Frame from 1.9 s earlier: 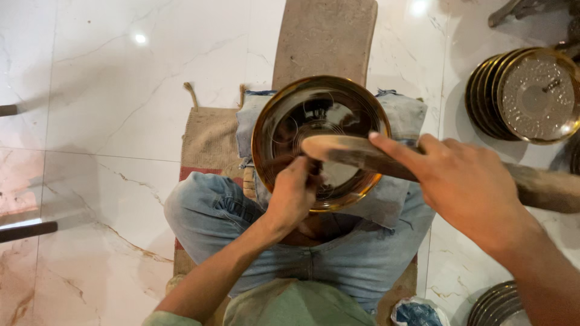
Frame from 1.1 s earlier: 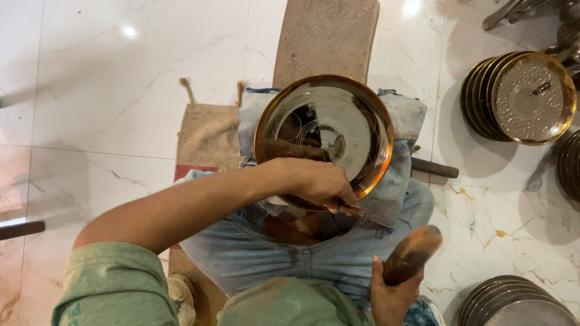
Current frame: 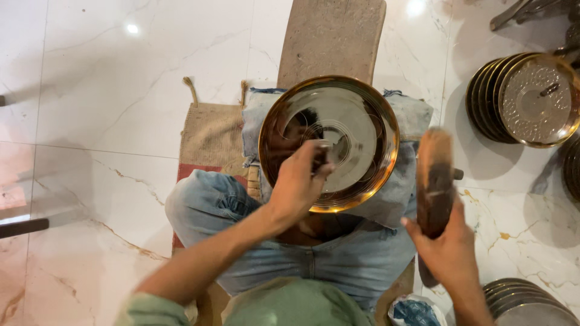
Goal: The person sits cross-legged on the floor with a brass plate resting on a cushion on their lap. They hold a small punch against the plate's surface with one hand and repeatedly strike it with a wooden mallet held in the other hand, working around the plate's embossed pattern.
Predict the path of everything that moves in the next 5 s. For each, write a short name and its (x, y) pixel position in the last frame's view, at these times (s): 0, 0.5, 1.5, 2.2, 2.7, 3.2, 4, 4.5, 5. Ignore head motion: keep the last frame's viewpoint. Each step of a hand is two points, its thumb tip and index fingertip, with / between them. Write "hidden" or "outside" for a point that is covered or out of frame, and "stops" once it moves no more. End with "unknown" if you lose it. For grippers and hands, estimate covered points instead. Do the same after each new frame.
wooden mallet: (434, 204) (392, 106) (399, 250) (441, 231) (436, 177) (363, 119) (427, 208) (421, 241) (434, 216)
small metal punch: (321, 154) (304, 170) (357, 197) (364, 189) (315, 165) (298, 178) (354, 178) (367, 177) (362, 176)
left hand: (333, 165)/(325, 145) (319, 175)/(307, 162) (346, 208)/(371, 199) (352, 200)/(370, 187) (323, 171)/(314, 156) (314, 177)/(301, 176) (350, 191)/(359, 174) (355, 192)/(375, 170) (353, 188)/(372, 168)
right hand: (406, 220)/(446, 181) (374, 145)/(404, 68) (386, 249)/(420, 233) (404, 237)/(438, 219) (428, 192)/(411, 141) (366, 148)/(354, 79) (419, 217)/(449, 186) (395, 252)/(435, 230) (415, 219)/(453, 189)

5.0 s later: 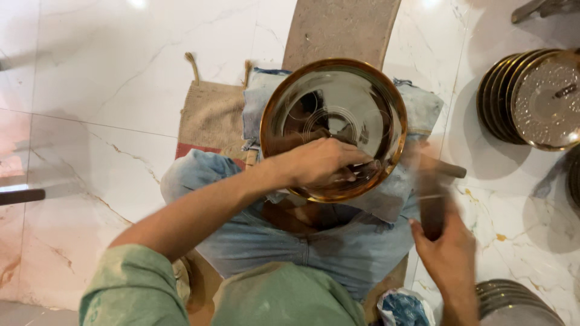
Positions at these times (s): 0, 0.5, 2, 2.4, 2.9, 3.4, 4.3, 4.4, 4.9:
wooden mallet: (432, 213) (417, 146) (426, 225) (429, 221) (435, 141) (427, 144) (440, 153) (445, 183) (439, 223)
small metal punch: (362, 168) (305, 159) (368, 162) (369, 171) (329, 144) (302, 157) (347, 148) (352, 150) (326, 137)
left hand: (352, 180)/(374, 161) (321, 161)/(309, 155) (355, 177)/(376, 156) (356, 183)/(383, 167) (331, 157)/(334, 137) (320, 156)/(307, 155) (347, 163)/(352, 146) (346, 165)/(353, 147) (325, 149)/(327, 129)
right hand: (413, 215)/(454, 187) (421, 169)/(392, 109) (396, 231)/(442, 208) (405, 220)/(450, 208) (428, 164)/(422, 107) (406, 139)/(354, 87) (429, 188)/(426, 133) (422, 189)/(437, 139) (401, 220)/(455, 210)

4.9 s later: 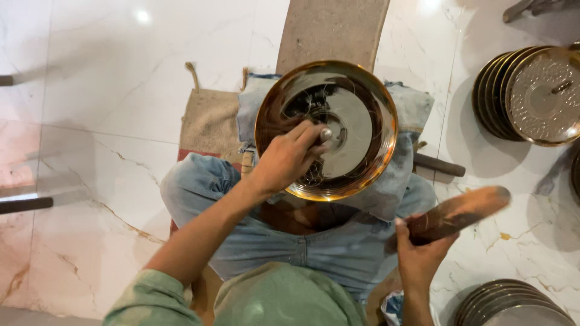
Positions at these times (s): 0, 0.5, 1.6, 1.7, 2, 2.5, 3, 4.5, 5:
wooden mallet: (440, 222) (439, 226) (414, 253) (415, 244) (428, 242) (459, 167) (446, 198) (414, 179) (426, 197)
small metal punch: (322, 139) (370, 145) (385, 170) (385, 177) (383, 177) (350, 139) (367, 154) hidden hidden
left hand: (322, 150)/(322, 131) (365, 164)/(377, 136) (371, 182)/(388, 177) (363, 184)/(378, 177) (364, 184)/(379, 177) (352, 152)/(356, 133) (357, 166)/(375, 147) unknown
right hand: (401, 220)/(456, 208) (393, 227)/(441, 213) (379, 259)/(431, 247) (381, 254)/(436, 239) (385, 248)/(433, 232) (456, 186)/(464, 124) (430, 215)/(467, 168) (380, 198)/(426, 171) (390, 210)/(438, 187)

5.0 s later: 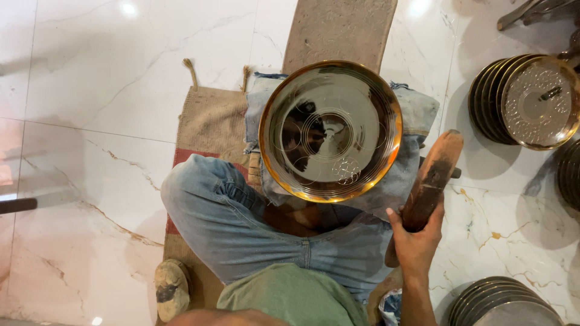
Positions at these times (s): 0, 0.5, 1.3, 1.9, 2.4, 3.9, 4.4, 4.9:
wooden mallet: (424, 197) (426, 208) (451, 163) (447, 171) (433, 189) (419, 206) (457, 190) (437, 146)
small metal punch: hidden hidden (328, 145) (343, 152) (348, 155) (373, 161) (368, 149) (324, 139)
right hand: (389, 211)/(436, 188) (391, 222)/(440, 205) (427, 170)/(441, 115) (437, 185)/(435, 133) (421, 192)/(447, 148) (407, 220)/(441, 199) (419, 207)/(456, 177) (438, 174)/(411, 111)

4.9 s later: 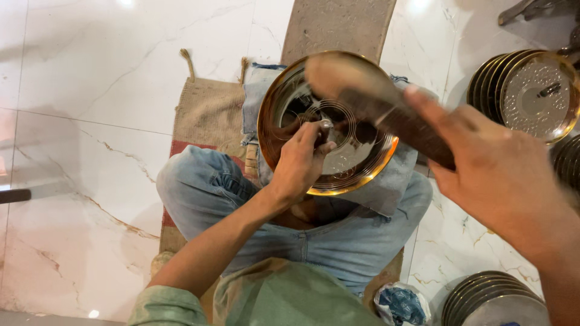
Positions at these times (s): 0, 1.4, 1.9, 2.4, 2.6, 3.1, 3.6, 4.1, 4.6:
wooden mallet: (435, 140) (428, 228) (442, 163) (436, 156) (476, 163) (427, 199) (428, 220) (420, 142) (464, 160)
small metal punch: (323, 132) (367, 167) (338, 139) (326, 139) (351, 140) (365, 160) (366, 169) (325, 145) (347, 143)
left hand: (333, 145)/(328, 126) (353, 174)/(376, 167) (339, 154)/(339, 135) (337, 153)/(332, 134) (347, 155)/(354, 127) (354, 172)/(378, 153) (351, 176)/(377, 166) (328, 158)/(328, 139) (344, 156)/(347, 130)
right hand: (435, 168)/(410, 104) (386, 230)/(432, 213) (437, 172)/(444, 110) (429, 172)/(439, 123) (417, 173)/(439, 160) (415, 211)/(459, 183) (397, 224)/(440, 208) (420, 171)/(411, 110) (411, 170)/(455, 130)

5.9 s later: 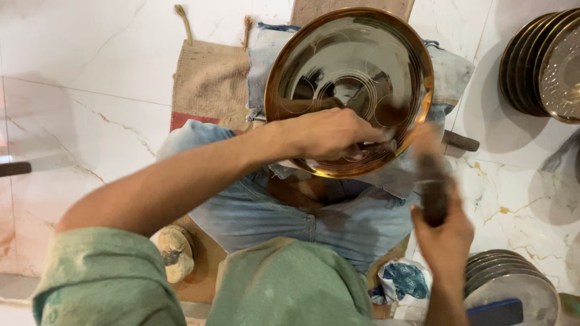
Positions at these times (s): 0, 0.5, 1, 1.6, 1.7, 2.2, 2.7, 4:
wooden mallet: (433, 190) (466, 116) (505, 154) (479, 159) (444, 184) (407, 221) (466, 129) (430, 132)
small metal punch: (375, 145) (344, 121) (341, 121) (376, 137) (378, 145) (376, 170) (346, 126) (289, 77)
left hand: (361, 158)/(392, 140) (341, 139)/(347, 114) (348, 141)/(348, 108) (365, 154)/(385, 131) (368, 160)/(388, 140) (356, 176)/(373, 168) (340, 143)/(347, 121) (318, 90)/(304, 75)
right hand: (415, 208)/(450, 179) (443, 158)/(457, 95) (426, 143)/(519, 92) (433, 189)/(478, 148) (423, 204)/(465, 172) (389, 226)/(429, 211) (449, 168)/(463, 114) (399, 151)/(451, 118)

